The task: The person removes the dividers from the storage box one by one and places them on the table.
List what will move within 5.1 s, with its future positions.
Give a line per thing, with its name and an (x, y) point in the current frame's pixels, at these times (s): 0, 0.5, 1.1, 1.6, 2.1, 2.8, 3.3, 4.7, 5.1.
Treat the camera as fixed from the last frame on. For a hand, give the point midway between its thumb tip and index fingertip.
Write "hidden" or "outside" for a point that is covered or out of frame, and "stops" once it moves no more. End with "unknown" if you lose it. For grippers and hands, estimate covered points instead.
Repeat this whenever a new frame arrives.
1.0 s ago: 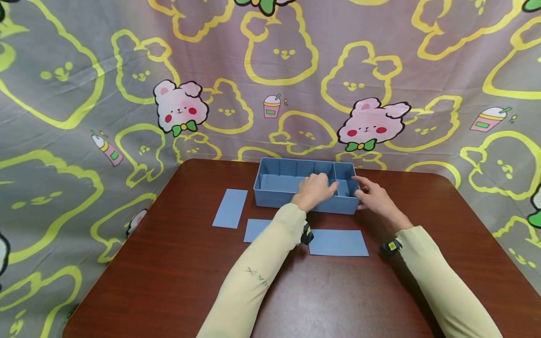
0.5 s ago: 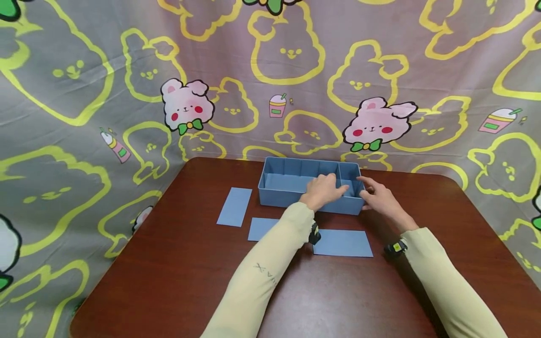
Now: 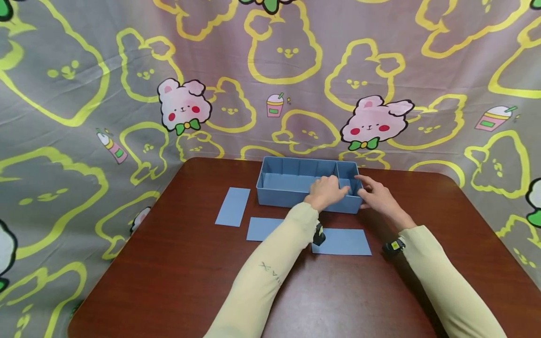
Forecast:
blue plastic divider: (338, 177) (339, 178) (338, 177) (338, 175) (339, 169) (337, 163) (329, 162) (315, 161) (310, 159)
left hand: (344, 193) (341, 193) (340, 192) (342, 189) (342, 181) (336, 171) (323, 170) (308, 164) (303, 163)

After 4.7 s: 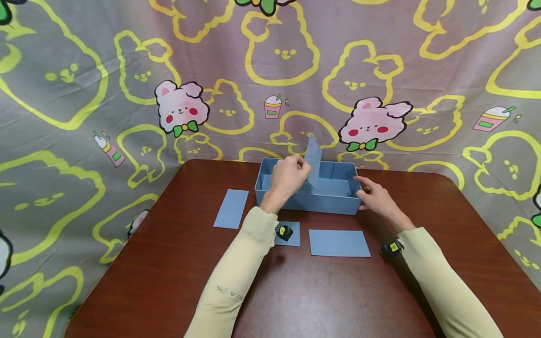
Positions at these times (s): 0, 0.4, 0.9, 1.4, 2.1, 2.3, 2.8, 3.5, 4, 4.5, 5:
blue plastic divider: (313, 162) (308, 160) (300, 163) (283, 165) (262, 162) (253, 164) (235, 168) (218, 181) (209, 187) (206, 198) hidden
left hand: (307, 166) (301, 165) (292, 166) (274, 167) (248, 167) (238, 169) (220, 174) (204, 186) (196, 192) (193, 201) unknown

